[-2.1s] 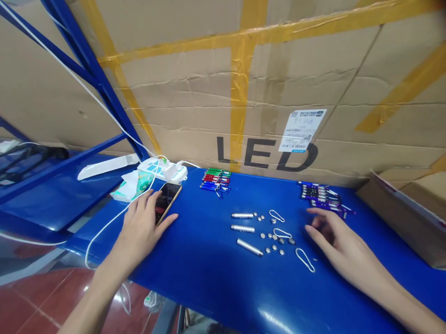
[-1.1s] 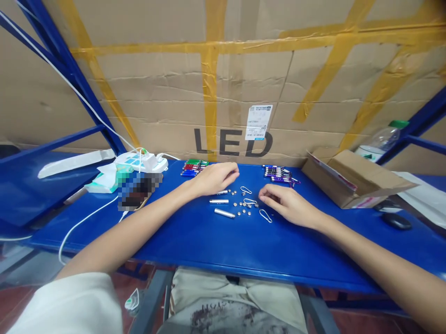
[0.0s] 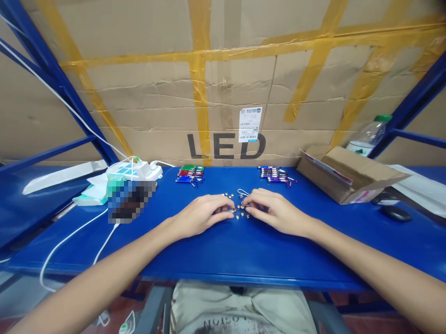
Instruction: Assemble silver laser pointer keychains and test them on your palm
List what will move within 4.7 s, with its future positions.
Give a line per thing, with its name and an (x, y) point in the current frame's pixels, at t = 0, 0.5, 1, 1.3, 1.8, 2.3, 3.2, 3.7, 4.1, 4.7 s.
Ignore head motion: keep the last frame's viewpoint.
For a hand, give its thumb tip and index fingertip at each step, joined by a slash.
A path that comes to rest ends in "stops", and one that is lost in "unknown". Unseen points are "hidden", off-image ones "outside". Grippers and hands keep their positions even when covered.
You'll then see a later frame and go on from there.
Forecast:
silver laser pointer tube: (224, 212) (221, 205) (220, 202) (220, 199) (220, 197) (219, 202) (222, 202) (225, 208) stops
left hand: (234, 216)/(235, 211) (233, 208)/(233, 204) (232, 208)/(232, 204) (231, 203)/(232, 202) (229, 200)/(231, 195) (229, 207)/(227, 199) (231, 205)/(228, 200) (236, 214)/(233, 208) stops
right hand: (247, 209)/(244, 210) (246, 209)/(244, 211) (250, 202)/(248, 201) (250, 195)/(246, 193) (244, 213)/(236, 201) (241, 216)/(235, 211) (239, 221)/(239, 216) (243, 215)/(242, 215) (245, 218)/(244, 215) (249, 215)/(249, 215)

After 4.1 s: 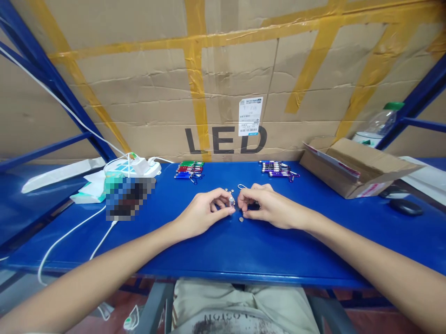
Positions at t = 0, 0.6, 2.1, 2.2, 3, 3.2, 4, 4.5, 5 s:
button cell battery: (241, 219) (241, 219) (241, 218) (241, 218) (233, 205) (233, 205) hidden hidden hidden
button cell battery: hidden hidden hidden hidden hidden hidden (246, 215) (245, 207) (239, 204)
right hand: (245, 213)/(244, 211) (249, 210)/(250, 210) (243, 220)/(241, 213) (243, 219)/(240, 214) (239, 205)/(234, 185) (237, 205)/(233, 185) (250, 212)/(241, 202) (249, 208)/(239, 198) (242, 205)/(233, 187)

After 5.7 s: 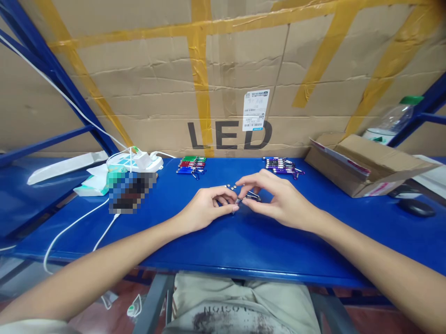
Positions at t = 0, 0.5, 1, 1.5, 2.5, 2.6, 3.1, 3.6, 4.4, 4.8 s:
silver laser pointer tube: (229, 203) (230, 200) (229, 201) (230, 203) (227, 197) (225, 193) (223, 190) (224, 192) (230, 201) (232, 201)
small silver end cap: hidden hidden hidden hidden (258, 199) (258, 199) (258, 199) (249, 196) (244, 195) (243, 195)
button cell battery: hidden (252, 208) (252, 205) (241, 200) hidden hidden hidden hidden hidden hidden
left hand: (240, 208)/(237, 202) (239, 206)/(237, 199) (239, 206)/(237, 201) (240, 209)/(239, 204) (239, 203)/(235, 197) (237, 198)/(233, 193) (233, 193)/(231, 187) (236, 196)/(233, 191) (238, 205)/(239, 200) (239, 204)/(240, 199)
right hand: (247, 199)/(236, 187) (256, 209)/(246, 204) (254, 207)/(244, 200) (243, 199)/(237, 189) (259, 177)/(253, 176) (260, 184)/(259, 184) (260, 197)/(259, 196) (251, 199)/(251, 202) (244, 196)/(247, 192) (243, 197)/(240, 195)

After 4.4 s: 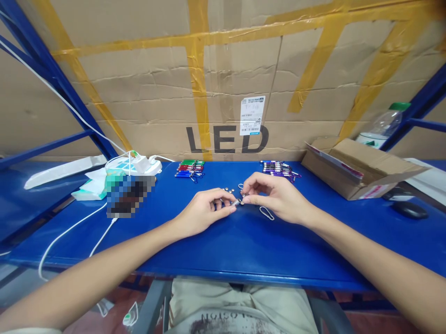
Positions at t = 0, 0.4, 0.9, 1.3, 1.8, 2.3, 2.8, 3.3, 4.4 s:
right hand: (242, 200)/(245, 195) (241, 200)/(238, 198) (241, 199)/(237, 195) (243, 199)/(236, 195) (242, 199)/(236, 196) (237, 201)/(240, 199) (234, 203)/(241, 197) (241, 200)/(239, 204) (233, 202)/(243, 207)

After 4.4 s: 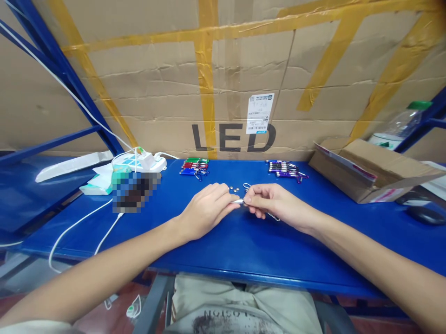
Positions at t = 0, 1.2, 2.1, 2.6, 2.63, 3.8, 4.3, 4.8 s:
silver carabiner clip: (273, 216) (273, 214) (250, 193) (248, 193) (248, 193) (251, 198) (238, 204) (236, 206)
small silver end cap: (245, 201) (240, 199) (241, 199) hidden hidden (242, 204) (242, 211) (242, 219)
right hand: (239, 202)/(249, 206) (270, 214)/(279, 214) (247, 190)/(246, 194) (246, 191)/(250, 195) (246, 191)/(250, 195) (252, 187)/(259, 197) (253, 188)/(253, 195) (254, 193)/(253, 196)

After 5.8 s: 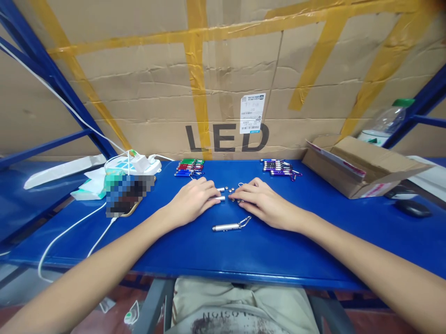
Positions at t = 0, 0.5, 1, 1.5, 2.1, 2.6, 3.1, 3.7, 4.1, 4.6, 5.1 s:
silver laser pointer tube: (217, 199) (221, 195) (221, 194) (220, 194) (221, 195) (221, 195) (222, 195) (224, 198) (227, 205) (228, 202) (226, 197)
button cell battery: hidden hidden hidden hidden hidden (251, 202) (251, 203) (245, 195) (237, 203) (236, 202) hidden
left hand: (222, 199)/(220, 199) (231, 200)/(227, 195) (230, 198)/(226, 194) (230, 200)/(226, 195) (231, 202)/(228, 196) (231, 202)/(228, 196) (231, 203)/(230, 197) (233, 205)/(233, 200) (237, 210)/(238, 205) (235, 207)/(237, 202) (232, 203)/(236, 197)
right hand: (240, 203)/(227, 201) (241, 203)/(239, 208) (242, 201)/(240, 202) (241, 202)/(243, 202) (243, 204)/(245, 206) (257, 204)/(252, 203) (253, 204)/(247, 204) (249, 197)/(242, 192) (242, 202)/(232, 189) (242, 201)/(232, 185) (246, 197)/(238, 192)

